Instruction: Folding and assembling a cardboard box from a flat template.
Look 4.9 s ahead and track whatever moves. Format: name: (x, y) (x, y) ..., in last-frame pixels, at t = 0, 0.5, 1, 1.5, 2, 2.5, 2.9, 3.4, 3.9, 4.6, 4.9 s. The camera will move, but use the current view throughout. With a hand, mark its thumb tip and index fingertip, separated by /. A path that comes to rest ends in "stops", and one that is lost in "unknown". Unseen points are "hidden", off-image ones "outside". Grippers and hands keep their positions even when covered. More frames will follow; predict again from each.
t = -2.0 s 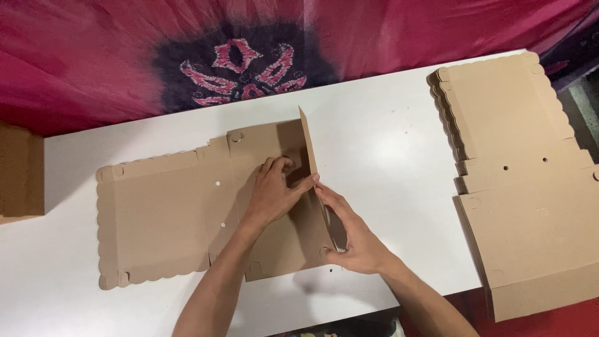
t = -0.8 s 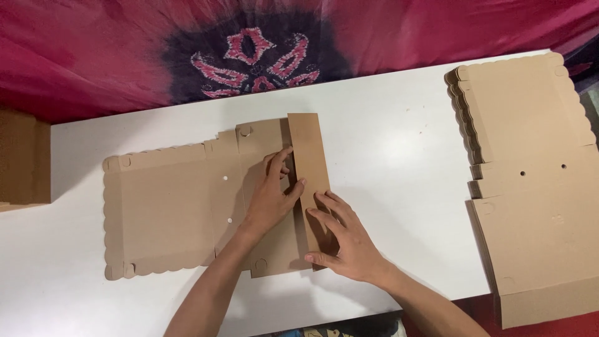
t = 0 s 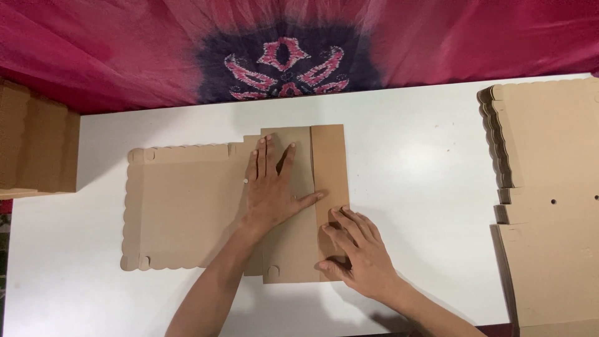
brown cardboard box template with scalloped lid: (238, 204) (239, 204) (249, 221) (264, 240) (283, 242) (292, 238) (310, 234) (315, 231) (314, 202) (310, 151) (310, 145)
left hand: (324, 194)/(292, 144) (326, 197)/(296, 146) (338, 221)/(310, 167) (355, 272)/(341, 205) (358, 314)/(362, 227) (344, 322)/(323, 238) (329, 325)/(339, 240) outside/(347, 245) (323, 295)/(326, 219) (316, 230)/(321, 165) (316, 219)/(320, 157)
right hand: (318, 265)/(325, 229) (330, 232)/(336, 198) (352, 199)/(347, 174) (367, 231)/(360, 203) (377, 247)/(362, 219) (380, 275)/(376, 244) (360, 248)/(371, 223) (365, 201)/(374, 183) (367, 181)/(368, 176) (354, 185)/(366, 159) (335, 247)/(333, 230)

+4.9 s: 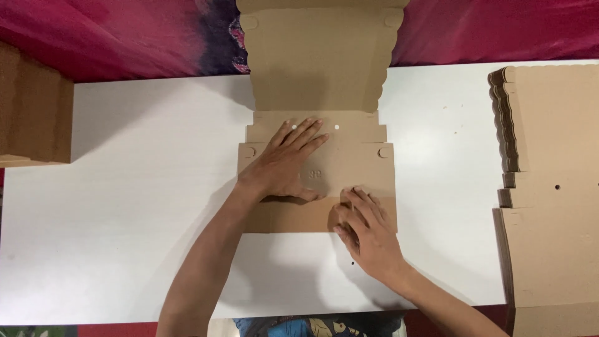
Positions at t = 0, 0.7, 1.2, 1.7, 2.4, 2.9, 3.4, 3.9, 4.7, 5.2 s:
left hand: (320, 198)/(326, 135) (281, 218)/(290, 195) (281, 220)/(289, 194) (276, 220)/(289, 193) (279, 221)/(288, 193) (295, 219)/(294, 192) (319, 216)/(303, 189) (319, 219)/(302, 190) (274, 222)/(276, 185) (272, 223)/(277, 185)
right hand: (339, 227)/(337, 210) (359, 214)/(349, 196) (368, 213)/(355, 196) (368, 215)/(365, 199) (363, 216)/(364, 201) (351, 214)/(357, 201) (330, 214)/(344, 199) (332, 216)/(347, 198) (365, 214)/(362, 193) (333, 215)/(334, 201)

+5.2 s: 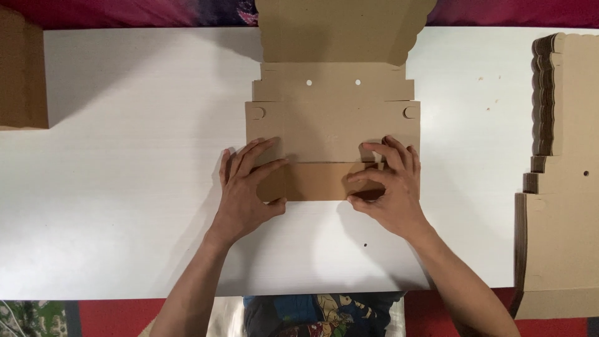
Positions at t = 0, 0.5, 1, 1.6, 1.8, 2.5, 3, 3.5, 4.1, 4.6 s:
left hand: (283, 205)/(289, 163) (283, 204)/(287, 163) (282, 204)/(286, 164) (284, 204)/(288, 163) (286, 203)/(288, 163) (330, 202)/(320, 151) (352, 200)/(342, 151) (348, 201)/(337, 151) (304, 200)/(298, 159) (285, 201)/(289, 167)
right hand: (349, 198)/(352, 183) (306, 200)/(309, 187) (320, 199)/(322, 186) (368, 197)/(368, 181) (382, 197)/(380, 180) (386, 197)/(384, 183) (374, 196)/(380, 190) (369, 199)/(379, 188) (385, 195)/(382, 183) (387, 196)/(380, 183)

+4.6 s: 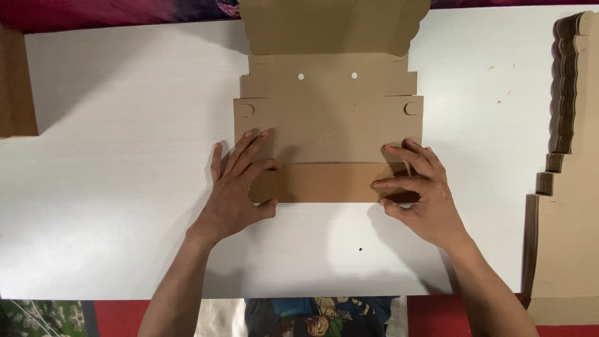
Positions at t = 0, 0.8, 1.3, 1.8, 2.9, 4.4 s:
left hand: (275, 205)/(278, 170) (298, 205)/(289, 169) (321, 205)/(304, 175) (299, 204)/(292, 176) (271, 199)/(268, 181) (324, 194)/(323, 162)
right hand: (382, 200)/(375, 186) (342, 200)/(344, 183) (330, 201)/(338, 176) (351, 200)/(351, 172) (379, 195)/(367, 168) (326, 195)/(331, 168)

